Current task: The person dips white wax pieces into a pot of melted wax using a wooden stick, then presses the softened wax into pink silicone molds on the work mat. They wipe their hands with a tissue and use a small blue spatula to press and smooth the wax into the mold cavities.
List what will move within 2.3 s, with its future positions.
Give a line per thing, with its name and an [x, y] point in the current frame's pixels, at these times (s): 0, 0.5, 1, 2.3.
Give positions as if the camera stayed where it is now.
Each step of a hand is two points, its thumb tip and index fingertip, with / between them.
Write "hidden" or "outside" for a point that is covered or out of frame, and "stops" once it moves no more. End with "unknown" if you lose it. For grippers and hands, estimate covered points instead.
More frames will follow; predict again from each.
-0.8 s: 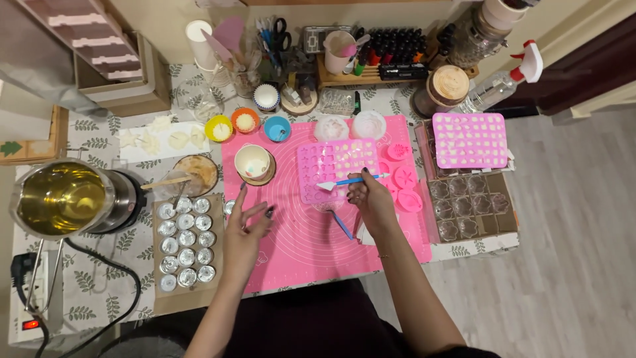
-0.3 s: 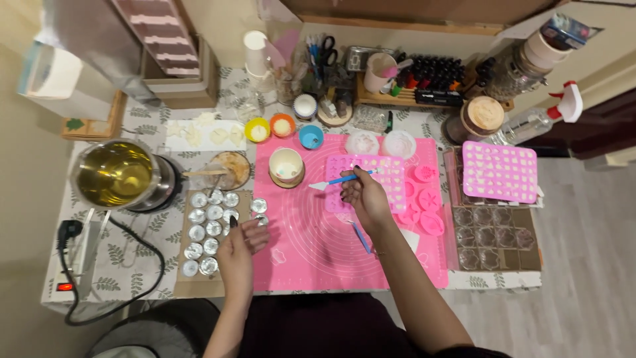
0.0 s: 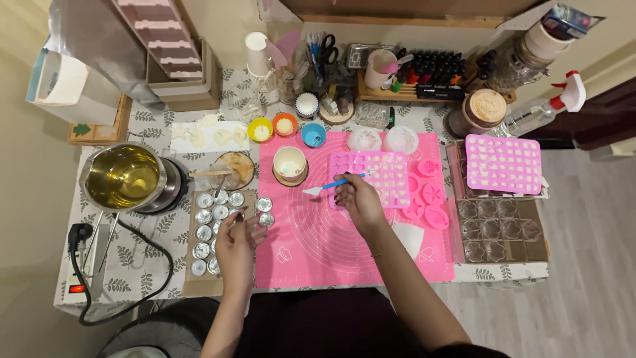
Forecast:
small blue spatula with white tip: [333, 185] [338, 197] [326, 198] [414, 200]
half-filled pink silicone mold: [370, 179] [370, 179] [370, 179] [365, 193]
left hand: [240, 222]/[243, 211] [241, 216]/[243, 206] [243, 217]/[244, 206] [321, 192]/[315, 190]
right hand: [349, 175]/[336, 179] [351, 187]/[340, 192] [335, 189]/[326, 194] [404, 203]/[401, 204]

